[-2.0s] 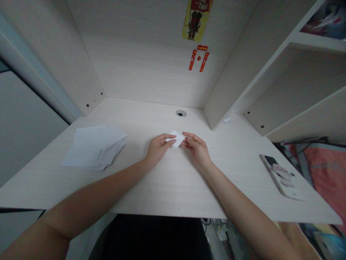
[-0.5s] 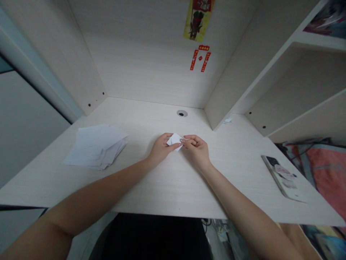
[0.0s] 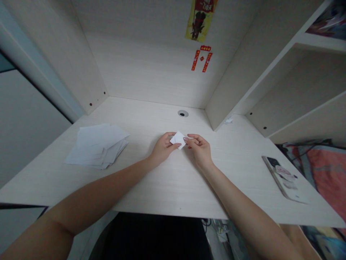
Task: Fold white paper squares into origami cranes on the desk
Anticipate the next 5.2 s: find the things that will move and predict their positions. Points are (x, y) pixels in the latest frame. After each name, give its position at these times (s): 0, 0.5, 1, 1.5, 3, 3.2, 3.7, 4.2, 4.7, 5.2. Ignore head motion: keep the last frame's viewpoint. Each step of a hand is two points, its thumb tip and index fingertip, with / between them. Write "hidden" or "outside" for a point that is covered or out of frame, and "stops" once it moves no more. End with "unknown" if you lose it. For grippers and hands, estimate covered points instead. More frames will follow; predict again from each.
left hand: (181, 145)/(177, 136) (180, 145)/(178, 138) (178, 143)/(175, 130) (178, 143)/(179, 136) (179, 140)/(175, 139) (179, 139)/(172, 138) (179, 141)/(171, 137) (179, 140)/(169, 140) stops

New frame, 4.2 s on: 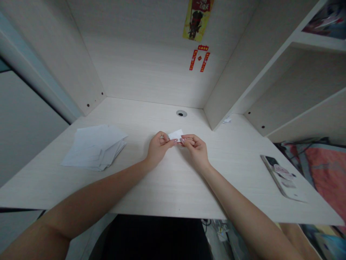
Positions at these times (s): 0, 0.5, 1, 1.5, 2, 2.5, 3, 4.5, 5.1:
left hand: (177, 141)/(168, 141) (176, 140)/(167, 142) (177, 142)/(169, 143) (176, 140)/(167, 142) (178, 142)/(167, 138) (177, 142)/(167, 139) (177, 142)/(175, 139) (174, 140)/(177, 135) (177, 141)/(178, 135)
right hand: (183, 140)/(183, 137) (179, 145)/(185, 139) (181, 144)/(188, 142) (183, 141)/(188, 141) (183, 140)/(188, 141) (182, 141)/(188, 141) (180, 143)/(185, 135) (181, 143)/(180, 140) (183, 141)/(182, 138)

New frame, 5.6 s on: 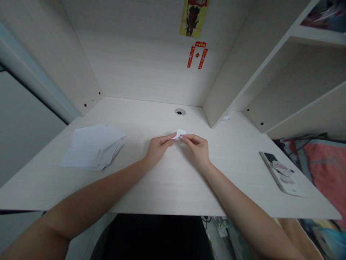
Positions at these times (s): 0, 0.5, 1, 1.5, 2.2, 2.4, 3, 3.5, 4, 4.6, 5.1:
left hand: (175, 140)/(176, 133) (175, 139)/(175, 133) (176, 141)/(176, 134) (176, 142)/(177, 135) (179, 144)/(169, 130) (180, 145)/(177, 138) (179, 143)/(180, 146) stops
right hand: (182, 138)/(181, 137) (181, 139)/(182, 134) (182, 139)/(183, 137) (182, 138)/(183, 138) (182, 139)/(192, 141) (184, 137)/(194, 140) (181, 139)/(191, 141) (180, 141)/(187, 138) (183, 138)/(189, 139) (183, 138)/(188, 133) (181, 139)/(189, 134)

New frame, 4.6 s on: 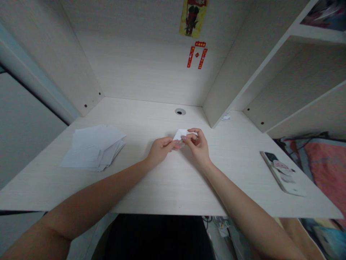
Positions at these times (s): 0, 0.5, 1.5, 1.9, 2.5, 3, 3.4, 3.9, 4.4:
folded white origami paper: (181, 134) (180, 135) (180, 138) (177, 142) (176, 142) (178, 141) (174, 138) stops
left hand: (178, 141)/(180, 145) (179, 142)/(180, 145) (180, 143)/(179, 142) (175, 139)/(175, 136) (174, 137)/(175, 138) (175, 140)/(173, 130) (172, 138)/(173, 132) (171, 137)/(174, 132) (176, 143)/(177, 133)
right hand: (183, 138)/(189, 133) (182, 139)/(190, 134) (185, 138)/(186, 136) (183, 139)/(179, 138) (181, 141)/(179, 139) (182, 138)/(180, 137) (181, 144)/(177, 140) (178, 146)/(178, 147) (177, 143)/(179, 147)

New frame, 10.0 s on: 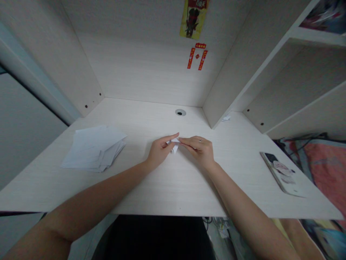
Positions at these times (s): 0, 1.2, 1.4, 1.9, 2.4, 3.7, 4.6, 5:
folded white origami paper: (175, 144) (176, 145) (177, 146) (177, 148) (179, 151) (175, 139) stops
left hand: (175, 144)/(178, 135) (175, 143)/(179, 135) (176, 143)/(179, 136) (177, 145)/(182, 138) (179, 147)/(184, 140) (172, 144)/(178, 134) (177, 142)/(175, 130) (176, 143)/(175, 129)
right hand: (184, 146)/(179, 141) (184, 144)/(181, 143) (184, 145)/(180, 143) (183, 147)/(179, 145) (182, 146)/(177, 146) (178, 145)/(175, 142) (181, 142)/(180, 134) (180, 141)/(179, 134)

